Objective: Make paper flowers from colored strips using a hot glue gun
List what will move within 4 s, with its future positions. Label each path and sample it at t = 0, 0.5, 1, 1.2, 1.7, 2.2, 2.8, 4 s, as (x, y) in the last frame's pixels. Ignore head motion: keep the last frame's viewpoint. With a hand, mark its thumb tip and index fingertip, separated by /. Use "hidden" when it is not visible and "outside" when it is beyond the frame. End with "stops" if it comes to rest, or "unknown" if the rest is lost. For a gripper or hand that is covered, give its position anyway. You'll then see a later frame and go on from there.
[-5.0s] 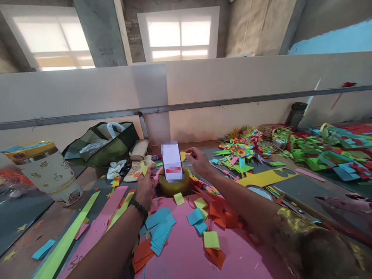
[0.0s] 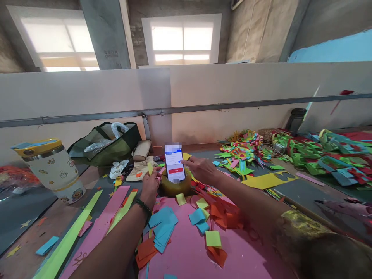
short yellow paper strip: hidden hidden hidden hidden hidden hidden (215, 212) outside
bunch of short yellow paper strips: (151, 167) (141, 161) outside outside (208, 230) (199, 229) (177, 217) outside
left hand: (158, 165)/(161, 168) (153, 155)/(156, 158) outside unknown
right hand: (190, 166)/(181, 162) (197, 177)/(196, 178) unknown

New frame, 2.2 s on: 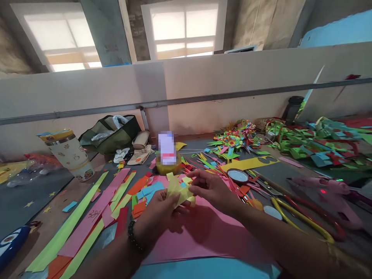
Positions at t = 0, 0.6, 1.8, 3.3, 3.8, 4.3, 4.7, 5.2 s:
pink hot glue gun: (327, 191) (327, 191) (327, 191) hidden (321, 179) (315, 188) stops
short yellow paper strip: hidden (190, 179) (202, 236) hidden (202, 231) (196, 209) (206, 216) (203, 213)
bunch of short yellow paper strips: (177, 190) (162, 183) (192, 265) hidden (198, 257) (200, 249) (207, 270) (175, 220)
left hand: (185, 191)/(189, 202) (170, 183)/(170, 191) (182, 246)/(191, 259) unknown
right hand: (189, 189)/(187, 179) (199, 176)/(197, 165) (340, 199)/(371, 211) unknown

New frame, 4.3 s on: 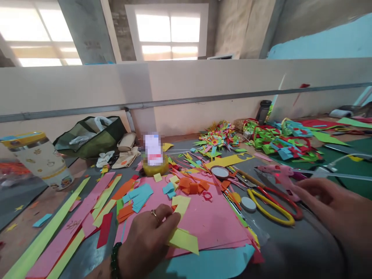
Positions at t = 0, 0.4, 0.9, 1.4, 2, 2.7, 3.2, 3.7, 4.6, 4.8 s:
short yellow paper strip: (181, 205) (189, 209) (186, 207) (179, 212) (181, 218) (181, 218) (209, 186) (202, 194) stops
bunch of short yellow paper strips: (184, 241) (190, 259) (160, 217) (158, 204) (154, 201) (155, 201) (144, 189) (161, 200) (167, 202) (165, 210)
left hand: (167, 221)/(180, 222) (173, 230)/(186, 227) (179, 219)/(179, 221) (179, 211)/(172, 219) (181, 213)/(171, 215) (181, 214)/(171, 215) (160, 190)/(161, 200) (170, 197)/(175, 204) (168, 206)/(167, 189) (158, 208)/(168, 198)
right hand: (278, 188)/(287, 189) (193, 222)/(185, 224) (188, 222)/(185, 222) (188, 225)/(182, 224) (184, 215)/(192, 215) (183, 215)/(190, 210) (208, 188)/(212, 178) (200, 181)/(200, 182) (178, 182)/(186, 187) (177, 181)/(185, 190)

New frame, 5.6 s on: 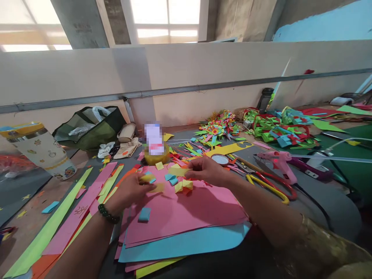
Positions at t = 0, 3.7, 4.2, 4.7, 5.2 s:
pink hot glue gun: (278, 161) hidden (283, 152) (274, 160) (274, 160)
short yellow paper strip: (178, 171) (190, 210) (190, 210) (187, 205) (191, 209)
bunch of short yellow paper strips: (145, 180) (143, 190) stops
left hand: (159, 185)/(149, 190) (185, 223)/(186, 229) (182, 220)/(190, 225) (178, 215)/(189, 214) (184, 232)/(197, 224)

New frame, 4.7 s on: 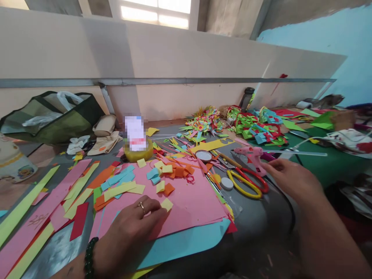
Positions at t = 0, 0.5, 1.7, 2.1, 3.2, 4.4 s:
short yellow paper strip: (167, 205) (170, 209) (164, 200) (164, 201) (166, 206) (165, 214)
left hand: (156, 216)/(168, 214) (161, 237)/(176, 227) (163, 210)/(157, 212) (161, 204)/(153, 210) (165, 210)/(160, 188) (169, 213)/(166, 203)
right hand: (256, 163)/(265, 169) (170, 204)/(172, 215) (164, 208)/(163, 206) (166, 206)/(162, 207) (163, 207)/(164, 190) (222, 201)/(219, 203)

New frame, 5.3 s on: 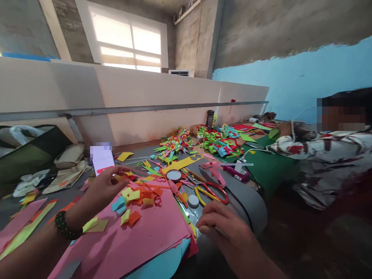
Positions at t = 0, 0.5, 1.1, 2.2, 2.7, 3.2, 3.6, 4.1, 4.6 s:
pink hot glue gun: (213, 170) (213, 170) (213, 170) (213, 170) (214, 161) (157, 222) (152, 226) (189, 188) (210, 166)
short yellow paper strip: (99, 226) (99, 226) (98, 221) (128, 239) (133, 243) (134, 242) (133, 243) (129, 244) (116, 233)
left hand: (133, 179)/(130, 173) (125, 255)/(131, 257) (86, 230)/(92, 221) (115, 237)/(115, 248) (122, 244)/(115, 267) (120, 246)/(124, 257) (120, 244)/(125, 257) (118, 242)/(128, 230) (113, 230)/(112, 233)
right hand: (200, 224)/(195, 231) (159, 278)/(169, 276) (161, 235)/(141, 233) (210, 176)/(219, 177) (210, 168)/(215, 170) (159, 235)/(176, 242) (158, 241)/(176, 245) unknown

